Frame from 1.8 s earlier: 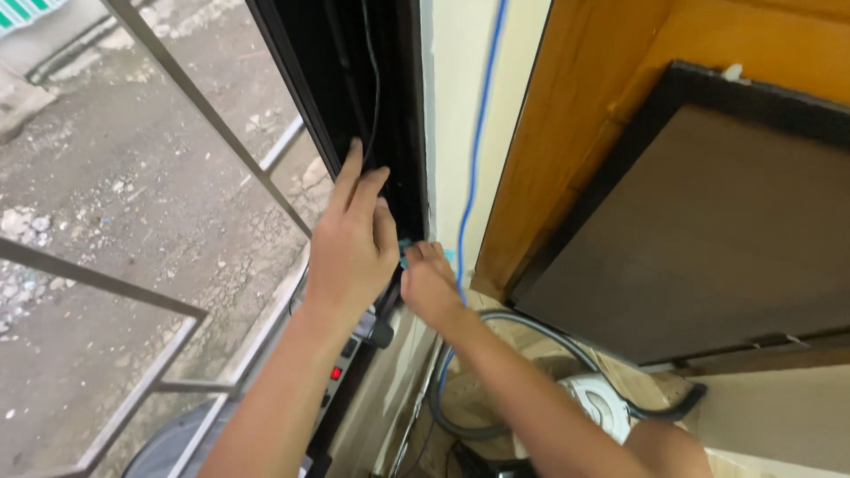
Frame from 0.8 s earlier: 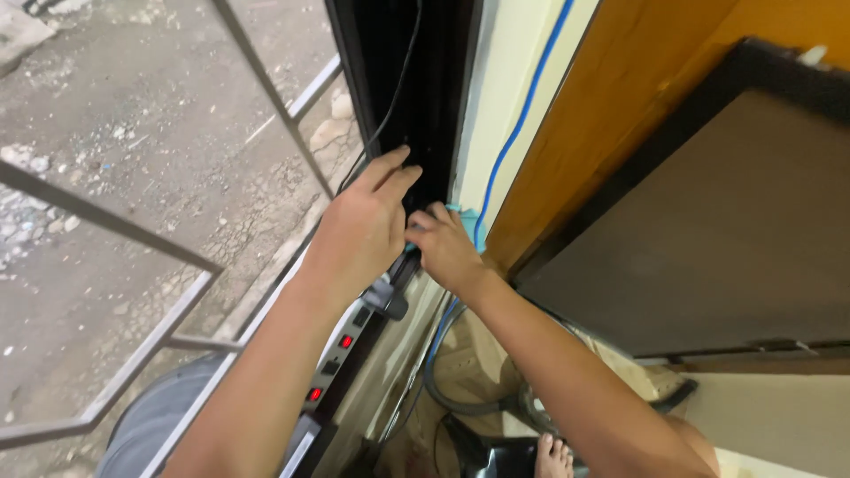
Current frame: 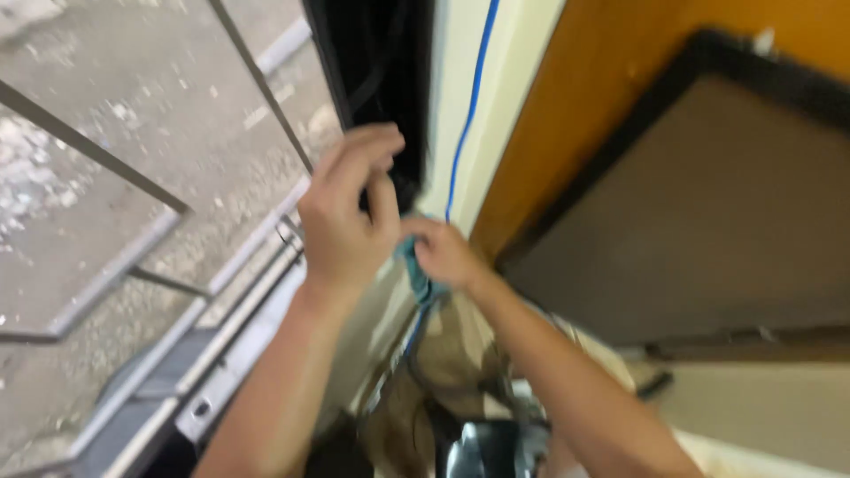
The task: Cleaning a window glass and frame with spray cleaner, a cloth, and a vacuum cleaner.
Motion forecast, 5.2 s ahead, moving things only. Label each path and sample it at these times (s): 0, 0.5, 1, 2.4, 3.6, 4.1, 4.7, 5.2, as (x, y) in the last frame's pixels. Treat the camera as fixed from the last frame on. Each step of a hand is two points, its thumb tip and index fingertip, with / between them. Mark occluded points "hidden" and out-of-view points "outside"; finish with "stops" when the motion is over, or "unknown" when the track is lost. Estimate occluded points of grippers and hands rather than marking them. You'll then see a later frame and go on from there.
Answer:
teal cleaning cloth: (420, 268) (527, 330) (636, 413) (650, 401) (686, 348) (691, 349) (705, 342) (671, 314)
black plastic chair: (489, 449) (489, 449) (489, 449) outside (772, 458) outside (792, 455) (792, 455)
left hand: (373, 169)/(393, 140) (519, 280)/(550, 262) (624, 381)/(613, 373) (654, 394)/(652, 373) (693, 340)/(692, 320) (696, 343)/(693, 323) (712, 337)/(699, 316) (699, 300)/(687, 297)
right hand: (422, 248)/(394, 233) (556, 300)/(538, 262) (680, 406)/(668, 365) outside outside outside (743, 391)/(737, 355) (693, 323)/(677, 314)

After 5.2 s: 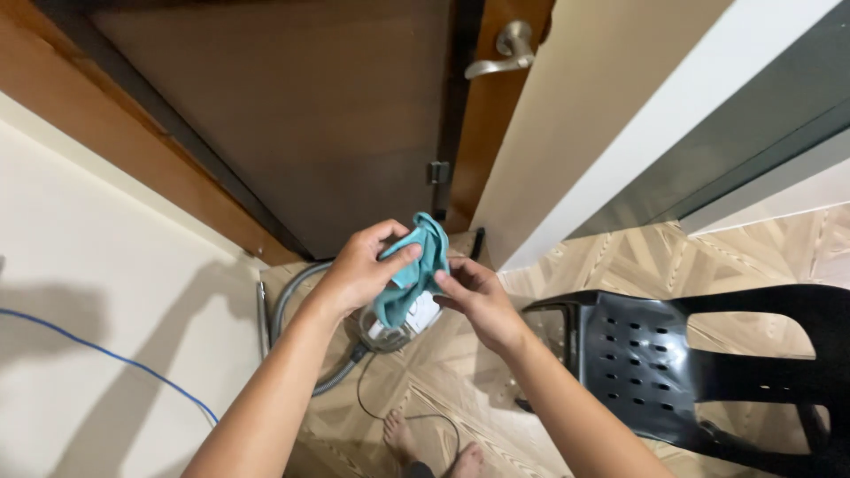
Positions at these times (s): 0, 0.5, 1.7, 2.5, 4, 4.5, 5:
teal cleaning cloth: (413, 270) (388, 207) (434, 182) (356, 226) outside (6, 276) outside
left hand: (414, 246)/(411, 247) (353, 185)/(359, 190) (392, 118)/(429, 144) (203, 232)/(220, 228) unknown
right hand: (448, 270)/(438, 266) (434, 206)/(430, 207) (449, 153)/(435, 155) (361, 162)/(336, 188) outside outside outside

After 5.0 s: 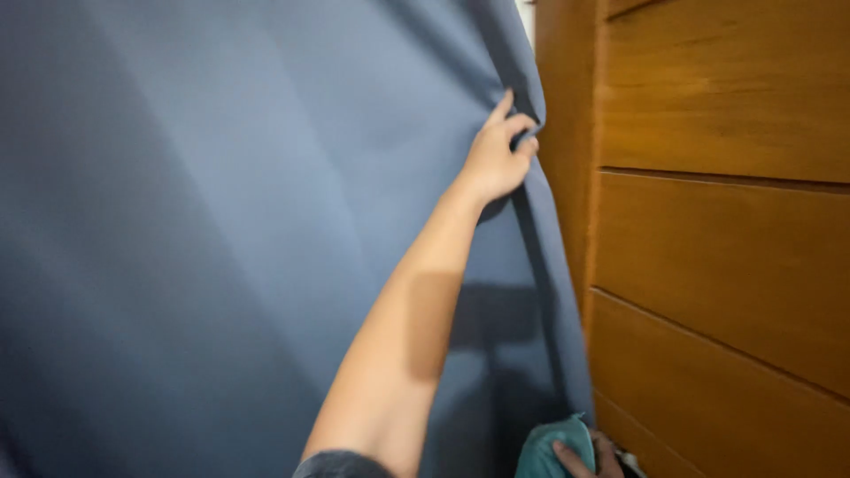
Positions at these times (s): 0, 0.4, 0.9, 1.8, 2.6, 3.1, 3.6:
teal cleaning cloth: (552, 451) (464, 343) (314, 276) (494, 249) (628, 470) outside hidden
blue-gray curtain: (286, 232) (224, 248) (224, 248) (298, 256) outside stops
black-framed window screen: (630, 466) (630, 466) (630, 466) (630, 466) (630, 466) (630, 466) outside
left hand: (535, 139)/(537, 125) (328, 120)/(325, 101) outside (217, 91)/(197, 101) (590, 410)/(543, 381) outside outside/(726, 429)
right hand: (560, 440)/(578, 432) (450, 334)/(466, 284) (268, 268)/(270, 195) (463, 208)/(500, 165) (656, 429)/(642, 381) outside unknown

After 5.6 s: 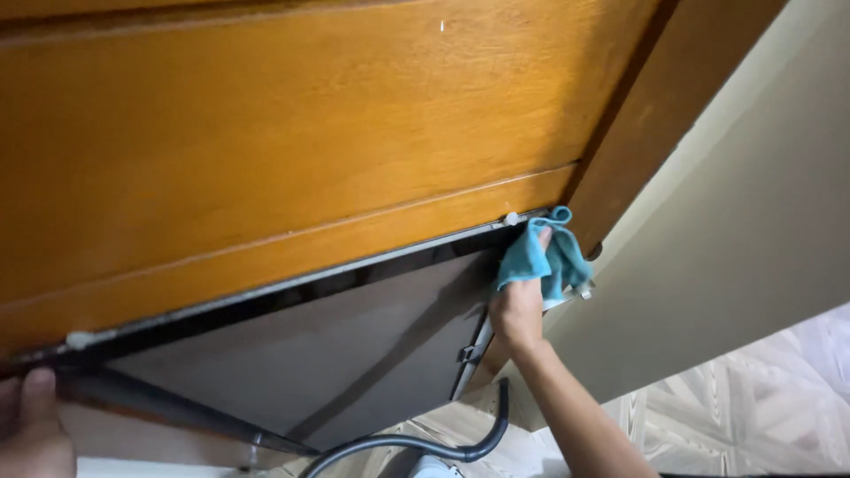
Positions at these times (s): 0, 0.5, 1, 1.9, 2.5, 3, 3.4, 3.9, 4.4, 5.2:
teal cleaning cloth: (546, 255) (501, 357) (437, 455) (374, 453) (386, 430) (403, 449) (431, 463) (350, 426) (249, 397) (233, 414)
black-framed window screen: (319, 345) (375, 278) stops
gray vacuum hose with black nozzle: (392, 441) (392, 441) (392, 441) (392, 441) (363, 387) (411, 383) (402, 395) (406, 422) (388, 445) outside
left hand: (42, 386)/(36, 385) (402, 400)/(386, 375) (406, 444)/(409, 440) (409, 438)/(419, 410) (413, 424)/(434, 398) (443, 458)/(452, 424) (478, 475)/(486, 437) (363, 387)/(369, 383) (258, 344)/(223, 366) (253, 351)/(213, 372)
right hand: (512, 279)/(526, 232) (517, 355)/(510, 327) (488, 410)/(473, 406) (478, 399)/(476, 392) (476, 359)/(482, 370) (520, 348)/(519, 334) (505, 339)/(500, 311) (505, 348)/(498, 317) (490, 384)/(472, 345) (375, 444)/(342, 400)

